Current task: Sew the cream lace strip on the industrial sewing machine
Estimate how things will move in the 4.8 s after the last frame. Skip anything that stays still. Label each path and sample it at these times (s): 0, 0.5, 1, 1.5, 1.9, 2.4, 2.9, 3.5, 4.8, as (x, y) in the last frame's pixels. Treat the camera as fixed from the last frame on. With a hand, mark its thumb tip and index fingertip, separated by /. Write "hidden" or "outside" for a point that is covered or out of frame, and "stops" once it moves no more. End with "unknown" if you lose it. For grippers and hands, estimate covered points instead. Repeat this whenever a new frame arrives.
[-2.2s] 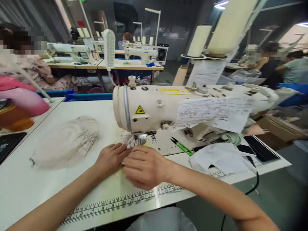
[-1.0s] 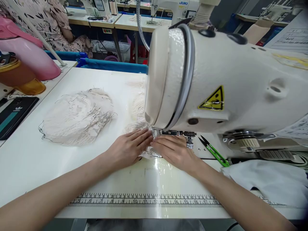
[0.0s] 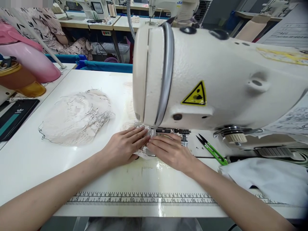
cream lace piece: (144, 145) (144, 145) (146, 142) (147, 140) (148, 140) (149, 139) (147, 141) (142, 136) (144, 138)
left hand: (138, 148)/(149, 137) (136, 147)/(149, 136) (142, 147)/(149, 134) (145, 148)/(149, 136) (147, 148)/(152, 135) (145, 145)/(152, 137) (141, 144)/(146, 139) (141, 147)/(137, 153) (139, 151)/(150, 136)
right hand: (156, 145)/(148, 146) (156, 145)/(148, 145) (159, 143)/(151, 142) (162, 141)/(155, 139) (165, 139)/(156, 135) (165, 139)/(153, 134) (162, 141)/(152, 139) (150, 152)/(148, 155) (148, 154)/(145, 155)

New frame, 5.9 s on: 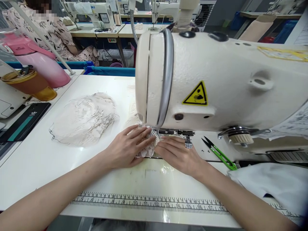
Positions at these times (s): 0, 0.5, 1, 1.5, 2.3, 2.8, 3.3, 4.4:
cream lace piece: (149, 144) (149, 143) (148, 139) (146, 135) (143, 129) (141, 126) (139, 124) (137, 119)
left hand: (144, 152)/(155, 137) (147, 152)/(156, 137) (145, 149)/(152, 144) (146, 144)/(149, 140) (148, 146)/(153, 137) (149, 148)/(154, 136) (150, 148)/(154, 135) (149, 148)/(153, 132)
right hand: (163, 147)/(157, 149) (164, 144)/(160, 143) (160, 146)/(154, 148) (160, 145)/(153, 145) (161, 140)/(156, 138) (159, 135)/(157, 134) (161, 136)/(158, 133) (158, 142)/(156, 134)

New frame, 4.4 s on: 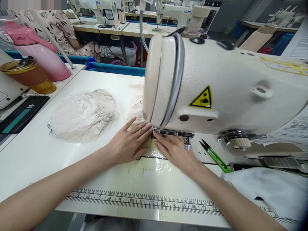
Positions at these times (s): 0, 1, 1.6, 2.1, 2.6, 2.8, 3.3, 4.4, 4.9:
cream lace piece: hidden (94, 112) (78, 119) (17, 102) (126, 176) (132, 181) (144, 167) (146, 164) (142, 147)
left hand: (148, 148)/(152, 132) (97, 116)/(98, 111) (81, 111)/(71, 113) outside (137, 129)/(135, 129) (146, 151)/(146, 145) (158, 152)/(158, 137) (158, 150)/(158, 136) (144, 192)/(144, 183)
right hand: (158, 142)/(155, 134) (163, 141)/(161, 132) (163, 139)/(162, 132) (163, 138)/(160, 133) (166, 135)/(162, 131) (168, 138)/(161, 134) (166, 143)/(158, 135) (165, 141)/(158, 133) (167, 152)/(161, 157)

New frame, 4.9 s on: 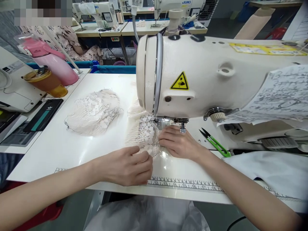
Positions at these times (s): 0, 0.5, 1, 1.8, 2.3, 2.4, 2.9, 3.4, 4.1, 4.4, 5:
cream lace piece: (144, 136) (149, 133) (149, 131) (147, 127) (148, 127) (148, 127) (146, 125) (146, 126) (149, 126) (149, 125) (146, 119)
left hand: (148, 172)/(148, 165) (150, 150)/(147, 140) (148, 140)/(150, 143) (145, 143)/(153, 138) (148, 142)/(156, 136) (149, 141)/(157, 135) (146, 141)/(151, 136) (144, 136)/(149, 132) (147, 136)/(155, 127) (150, 137)/(156, 128) (151, 135)/(156, 129)
right hand: (167, 139)/(162, 144) (160, 142)/(158, 140) (161, 143)/(159, 143) (159, 141)/(157, 140) (163, 135)/(159, 135) (163, 134)/(160, 135) (159, 137)/(153, 138) (158, 136)/(152, 137) (163, 133)/(158, 132) (163, 132)/(157, 128) (163, 128)/(157, 126)

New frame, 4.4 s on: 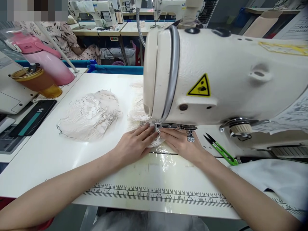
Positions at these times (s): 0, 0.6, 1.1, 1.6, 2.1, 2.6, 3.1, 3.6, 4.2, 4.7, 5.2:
cream lace piece: (150, 130) (147, 124) (148, 124) (148, 124) (147, 124) (148, 122) (147, 123) (146, 123) (145, 122) (144, 121) (144, 118)
right hand: (166, 138)/(159, 134) (166, 134)/(159, 131) (163, 138)/(157, 137) (161, 140)/(156, 142) (163, 141)/(157, 142) (166, 136)/(162, 134) (167, 136)/(160, 132) (164, 138)/(158, 138) (165, 138)/(157, 140) (162, 138)/(157, 138) (162, 138)/(155, 139)

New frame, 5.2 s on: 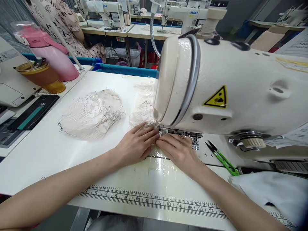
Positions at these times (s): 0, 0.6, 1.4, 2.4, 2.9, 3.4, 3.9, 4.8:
left hand: (153, 144)/(160, 135) (153, 145)/(159, 136) (154, 145)/(160, 136) (154, 145)/(160, 137) (153, 144)/(158, 134) (154, 144)/(157, 133) (153, 143)/(157, 132) (98, 111)/(101, 104)
right hand: (164, 143)/(157, 143) (163, 144)/(158, 145) (167, 140)/(161, 139) (164, 144)/(161, 139) (161, 145)/(159, 135) (160, 145)/(160, 133) (165, 141)/(164, 137) (169, 142)/(166, 135)

